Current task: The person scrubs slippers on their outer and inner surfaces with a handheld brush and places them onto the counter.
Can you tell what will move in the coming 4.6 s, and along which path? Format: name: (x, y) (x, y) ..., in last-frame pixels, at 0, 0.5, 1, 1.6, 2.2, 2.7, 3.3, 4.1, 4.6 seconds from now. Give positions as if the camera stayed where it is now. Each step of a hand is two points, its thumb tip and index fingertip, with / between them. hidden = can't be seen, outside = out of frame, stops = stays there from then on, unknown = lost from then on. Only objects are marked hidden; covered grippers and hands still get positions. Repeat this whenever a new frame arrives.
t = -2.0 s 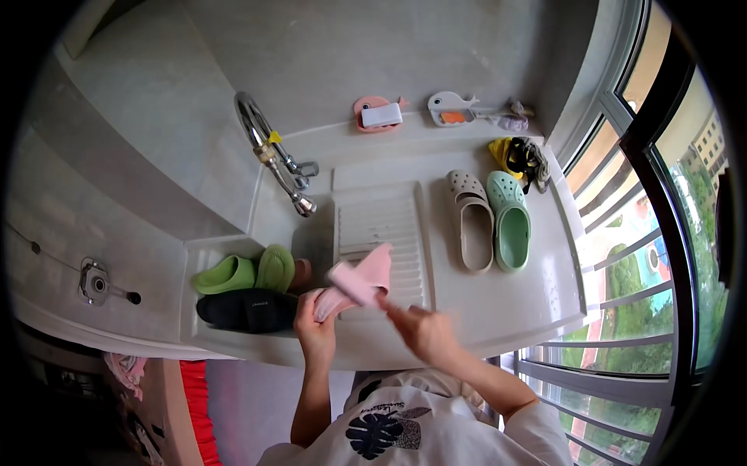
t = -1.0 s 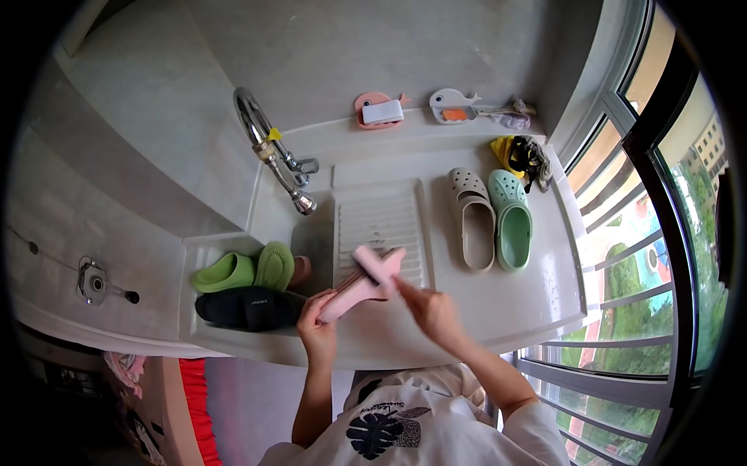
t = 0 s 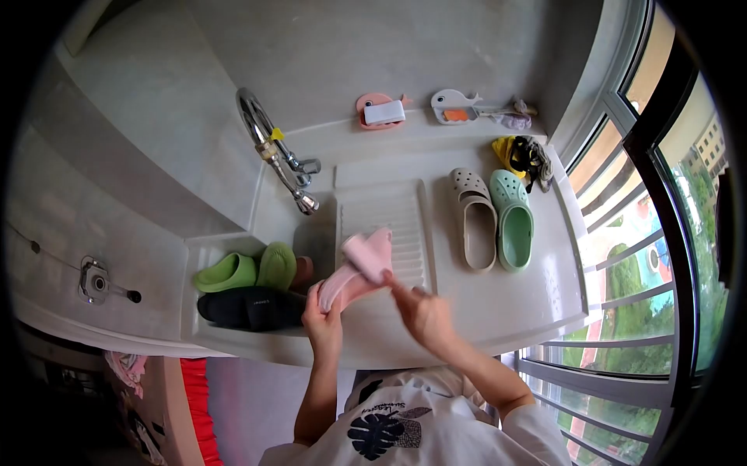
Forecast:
pink slide slipper: (354, 276) (369, 265) (364, 278) (355, 282) (352, 286) (357, 275) (333, 275) (363, 267) (346, 273)
pink scrub brush: (368, 261) (346, 280) (377, 256) (373, 253) (366, 262) (376, 239) (364, 264) (349, 278) (377, 245)
left hand: (336, 296)/(327, 282) (364, 297)/(329, 265) (372, 300)/(338, 269) (373, 298)/(333, 267) (369, 302)/(333, 267) (374, 297)/(334, 262) (346, 291)/(305, 262) (337, 297)/(320, 288) (328, 292)/(324, 283)
right hand: (397, 300)/(389, 272) (382, 317)/(369, 291) (400, 295)/(392, 267) (402, 287)/(392, 260) (392, 295)/(382, 268) (399, 269)/(391, 247) (395, 299)/(385, 274) (385, 316)/(374, 291) (398, 280)/(392, 255)

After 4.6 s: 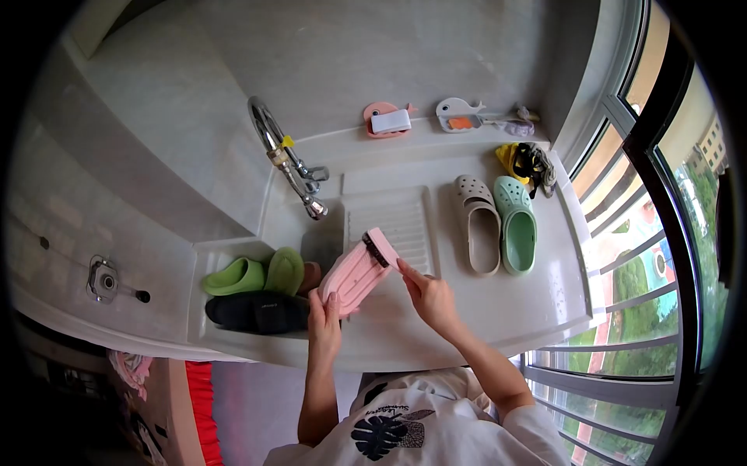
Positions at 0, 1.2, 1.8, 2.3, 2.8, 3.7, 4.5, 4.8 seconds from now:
pink slide slipper: (354, 276) (375, 269) (377, 276) (370, 265) (364, 277) (372, 283) (362, 283) (363, 284)
pink scrub brush: (384, 249) (344, 278) (362, 272) (360, 276) (392, 257) (402, 241) (390, 261) (397, 262)
left hand: (335, 294)/(332, 286) (322, 274)/(337, 276) (330, 278)/(338, 283) (337, 284)/(339, 286) (344, 291)/(334, 275) (361, 311)/(342, 282) (351, 300)/(337, 281) (352, 299)/(337, 279)
right hand: (404, 283)/(399, 258) (376, 324)/(365, 293) (387, 312)/(380, 282) (392, 315)/(381, 287) (409, 294)/(403, 268) (415, 270)/(412, 247) (411, 297)/(403, 272) (420, 296)/(408, 269)

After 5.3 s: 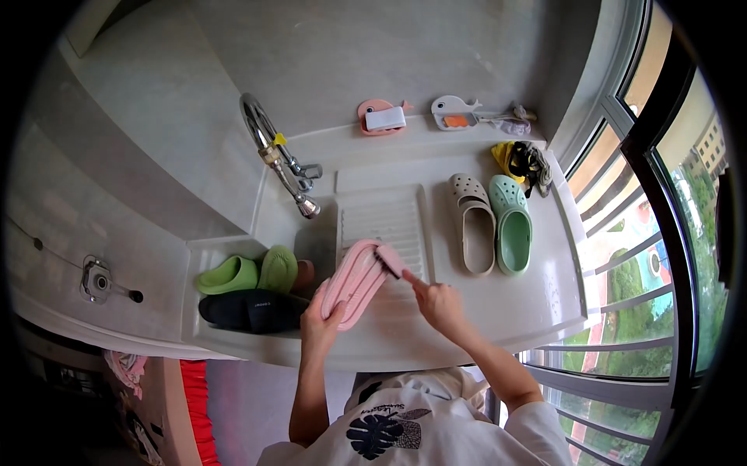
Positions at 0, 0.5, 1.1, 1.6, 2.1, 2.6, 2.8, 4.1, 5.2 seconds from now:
pink slide slipper: (355, 284) (355, 285) (355, 285) (362, 278) (362, 269) (369, 272) (368, 277) (362, 292) (365, 289)
pink scrub brush: (391, 262) (381, 273) (382, 269) (353, 298) (362, 277) (362, 291) (375, 272) (384, 268) (389, 265)
left hand: (343, 302)/(328, 280) (344, 304)/(328, 280) (342, 304)/(326, 281) (337, 297)/(330, 283) (357, 307)/(320, 273) (353, 313)/(348, 293) (357, 313)/(354, 294) (349, 315)/(339, 303) (346, 305)/(335, 288)
right hand: (416, 294)/(403, 273) (410, 304)/(394, 278) (411, 303)/(392, 275) (388, 329)/(370, 302) (397, 314)/(385, 290) (399, 323)/(383, 299) (404, 314)/(393, 285) (408, 304)/(399, 280) (415, 300)/(407, 274)

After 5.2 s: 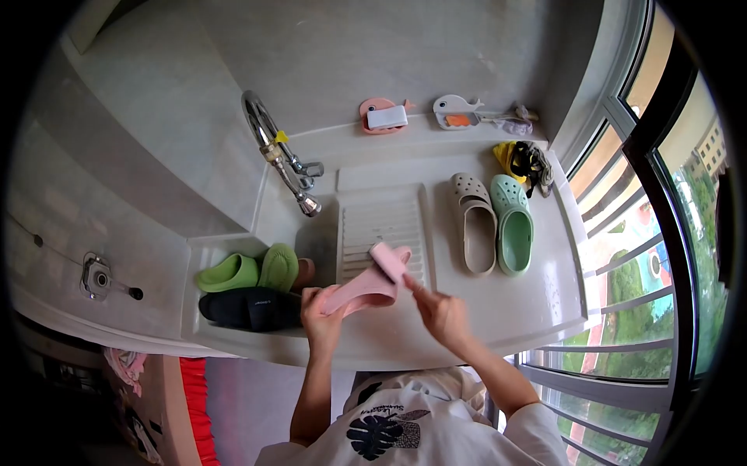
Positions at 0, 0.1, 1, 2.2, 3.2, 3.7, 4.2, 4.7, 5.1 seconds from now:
pink slide slipper: (365, 288) (368, 287) (375, 277) (386, 289) (388, 294) (384, 289) (386, 291) (394, 297) (398, 299)
pink scrub brush: (390, 263) (399, 256) (348, 296) (362, 273) (406, 289) (396, 288) (398, 293) (420, 307) (428, 302)
left hand: (346, 303)/(336, 286) (347, 303)/(341, 287) (353, 298)/(338, 279) (339, 280)/(332, 261) (381, 314)/(369, 261) (381, 311)/(389, 264) (381, 315)/(389, 273) stops
right hand: (415, 299)/(408, 273) (418, 298)/(412, 269) (386, 338)/(372, 308) (395, 312)/(383, 285) (432, 302)/(425, 292) (398, 295)/(390, 288) (394, 304)/(385, 297) (453, 315)/(442, 310) (463, 311)/(451, 303)

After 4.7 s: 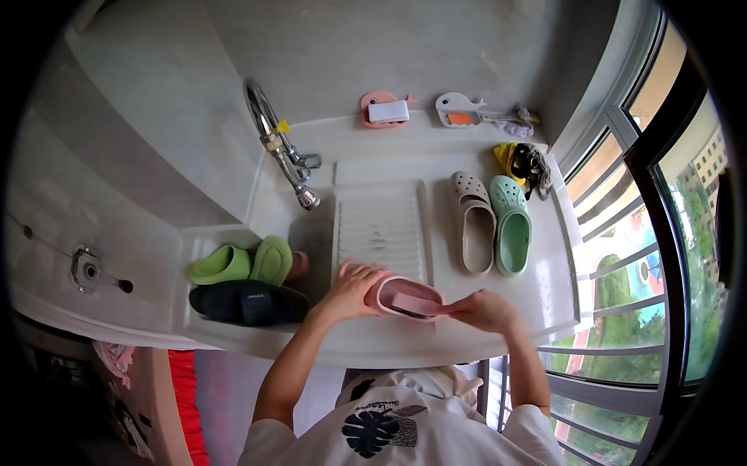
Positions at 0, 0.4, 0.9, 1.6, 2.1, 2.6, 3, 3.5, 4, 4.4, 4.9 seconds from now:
pink slide slipper: (391, 295) (396, 297) (392, 298) (381, 292) (373, 292) (351, 257) (342, 253) (327, 254) (313, 245) (314, 248) (313, 241)
pink scrub brush: (418, 305) (426, 301) (402, 294) (400, 288) (390, 291) (359, 220) (405, 279) (332, 279) (370, 261) (374, 265) (387, 272)
left hand: (379, 316)/(387, 273) (381, 315)/(388, 274) (379, 316)/(390, 271) (357, 313)/(357, 268) (356, 312)/(356, 267) (352, 293)/(350, 245) (335, 269)/(341, 248) (320, 278)/(324, 259) (333, 264)/(315, 247) (331, 268)/(318, 250) (321, 246)/(304, 232)
right hand: (451, 314)/(440, 309) (461, 311)/(449, 303) (426, 311)/(412, 295) (408, 293)/(404, 291) (400, 293)/(396, 288) (378, 276)/(367, 275) (405, 319)/(408, 302) (358, 314)/(353, 296) (386, 295)/(389, 282) (389, 295)/(392, 283) (400, 307)/(405, 295)

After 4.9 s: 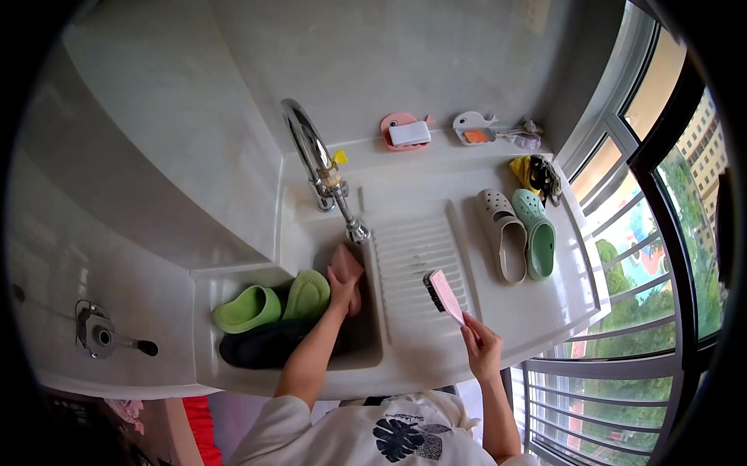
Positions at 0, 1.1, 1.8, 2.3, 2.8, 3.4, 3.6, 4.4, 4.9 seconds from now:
pink slide slipper: (347, 271) (350, 255) (437, 226) (460, 231) stops
pink scrub brush: (446, 296) (439, 292) (474, 293) (484, 289) (423, 293) (445, 273) (430, 206) (408, 131) (452, 264)
pink slide slipper: (336, 298) (336, 298) (336, 298) (336, 298) (336, 296) (336, 294) (322, 292) (359, 274) (406, 308)
left hand: (352, 276)/(330, 262) (351, 279)/(338, 267) (423, 238)/(407, 220) (442, 257)/(431, 236) (351, 294)/(347, 282) (347, 291)/(338, 280) (336, 281)/(320, 262) (328, 294)/(322, 265) (375, 337)/(390, 319)
right hand: (464, 327)/(465, 314) (457, 322)/(457, 313) (490, 325)/(489, 316) (500, 320)/(497, 312) (450, 321)/(448, 311) (467, 300)/(466, 294) (455, 233)/(457, 218) (421, 147)/(419, 142) (470, 295)/(471, 284)

